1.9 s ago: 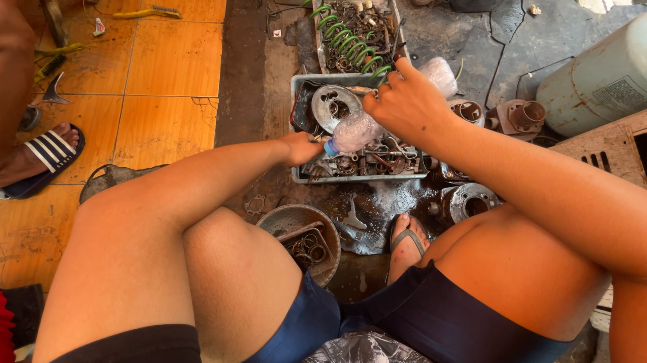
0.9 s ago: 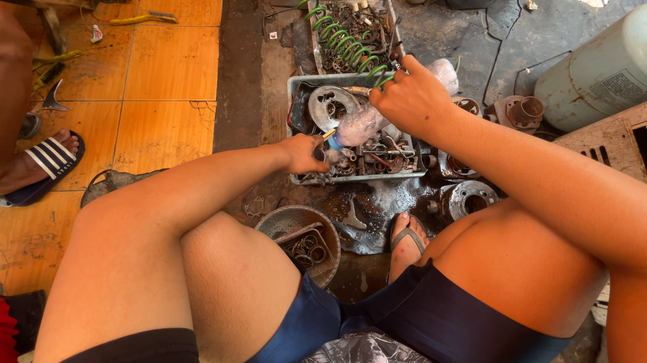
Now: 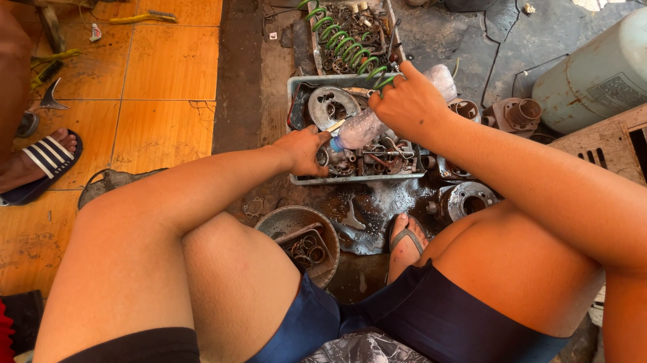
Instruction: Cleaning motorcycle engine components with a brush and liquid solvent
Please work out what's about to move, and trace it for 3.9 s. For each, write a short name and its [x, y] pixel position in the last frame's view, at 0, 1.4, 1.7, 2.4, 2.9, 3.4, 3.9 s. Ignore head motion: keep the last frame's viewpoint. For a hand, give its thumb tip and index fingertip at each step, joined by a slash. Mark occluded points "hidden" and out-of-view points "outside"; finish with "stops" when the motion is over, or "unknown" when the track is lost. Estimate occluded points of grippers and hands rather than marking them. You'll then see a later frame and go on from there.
clear plastic bottle with blue cap: [388, 114] [381, 116] [379, 119] [356, 135] [362, 139] stops
silver metal carburetor: [332, 159] [328, 157] [328, 157] [305, 133] [330, 131] [357, 107] [358, 118]
yellow paintbrush with black handle tip: [334, 127] [331, 124] [331, 124] [295, 112] [334, 108] [368, 69] [401, 42]
left hand: [329, 175]/[327, 140] [329, 172]/[325, 140] [326, 169]/[325, 144] [310, 139]/[297, 136] [315, 123]/[317, 131] [346, 93]/[363, 92] [344, 109]/[346, 114]
right hand: [390, 108]/[389, 102] [378, 114]/[381, 106] [379, 112]/[368, 105] [372, 151]/[365, 126] [350, 147]/[347, 125] [372, 61]/[353, 80] [413, 21]/[402, 50]

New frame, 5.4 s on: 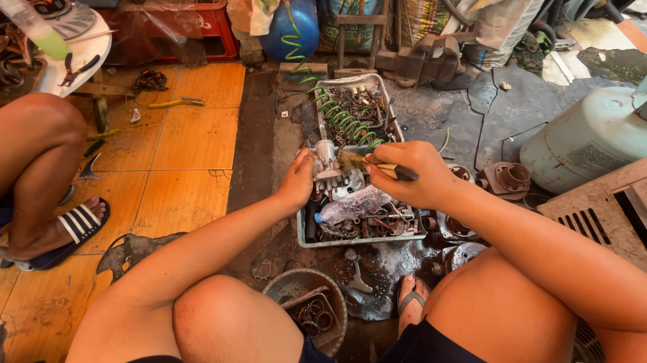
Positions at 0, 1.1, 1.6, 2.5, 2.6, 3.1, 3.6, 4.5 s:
silver metal carburetor: [328, 166] [337, 192] [340, 194] [345, 197] stops
yellow paintbrush with black handle tip: [380, 166] [383, 176] [387, 171] [394, 179] [394, 177] [389, 182] [373, 194] [367, 202]
left hand: [314, 163]/[320, 172] [346, 209]/[335, 184] [332, 210]/[341, 173] [342, 204]/[342, 197] [343, 207]/[343, 201] [342, 210]/[343, 190] [357, 219]/[346, 178] [365, 215]/[355, 187]
right hand: [369, 168]/[374, 169] [377, 183]/[381, 178] [373, 172]/[374, 179] [384, 176]/[385, 186] [382, 172]/[386, 183] [379, 182]/[382, 192] [366, 193]/[367, 196] [358, 205]/[354, 207]

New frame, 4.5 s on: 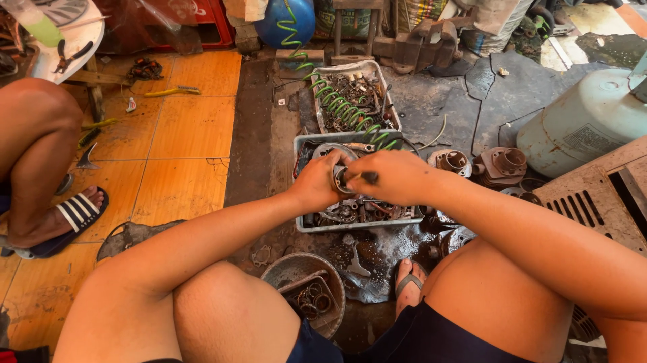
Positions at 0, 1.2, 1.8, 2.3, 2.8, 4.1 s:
yellow paintbrush with black handle tip: [360, 177] [375, 167] [379, 149] [388, 148] [393, 142] [380, 156]
left hand: [359, 193]/[348, 165] [339, 158]/[338, 165] [334, 154]/[337, 162] [327, 153]/[332, 163] [328, 154]/[333, 165] [346, 155]/[353, 163]
right hand: [351, 180]/[348, 183] [364, 162]/[363, 169] [372, 150]/[374, 151] [382, 148]/[381, 155] [380, 138]/[378, 147] [374, 164]/[381, 167]

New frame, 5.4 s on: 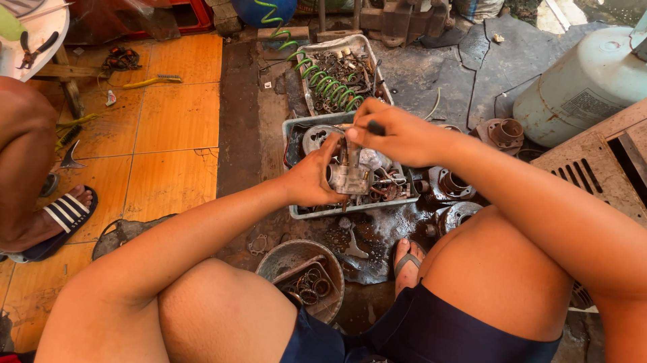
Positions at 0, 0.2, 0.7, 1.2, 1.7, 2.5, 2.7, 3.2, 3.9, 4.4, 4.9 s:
silver metal carburetor: [347, 171] [343, 170] [335, 164] [334, 164] [336, 166] [335, 166] [334, 165] [334, 167] [336, 171] [330, 163] [334, 165]
yellow paintbrush with black handle tip: [363, 137] [393, 138] [371, 150] [369, 147] [373, 138] [363, 151] [363, 155] [363, 160] [364, 154] [367, 152] [370, 137]
left hand: [348, 194]/[356, 133] [342, 194]/[346, 139] [341, 186]/[336, 137] [341, 190]/[334, 141] [340, 190]/[334, 138] [338, 191]/[335, 140] [341, 191]/[334, 147] [341, 190]/[334, 150] [335, 198]/[336, 150] [344, 189]/[329, 143] [339, 194]/[332, 145]
right hand: [353, 133]/[364, 153] [374, 125]/[379, 145] [356, 148]/[355, 161] [356, 141]/[362, 157] [366, 134]/[367, 146] [352, 150]/[349, 160] [350, 152]/[348, 165] [345, 160]/[347, 177] [349, 154]/[351, 165] [355, 147]/[357, 160] [358, 137]/[364, 144]

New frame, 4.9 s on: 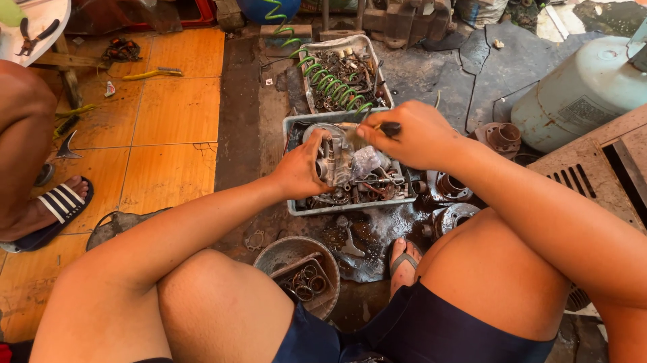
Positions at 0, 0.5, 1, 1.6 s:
left hand: [338, 189]/[333, 141] [340, 178]/[331, 135] [343, 173]/[328, 135] [340, 172]/[323, 130]
right hand: [360, 131]/[365, 139] [355, 142]/[357, 147] [360, 135]/[362, 146] [357, 135]/[351, 148]

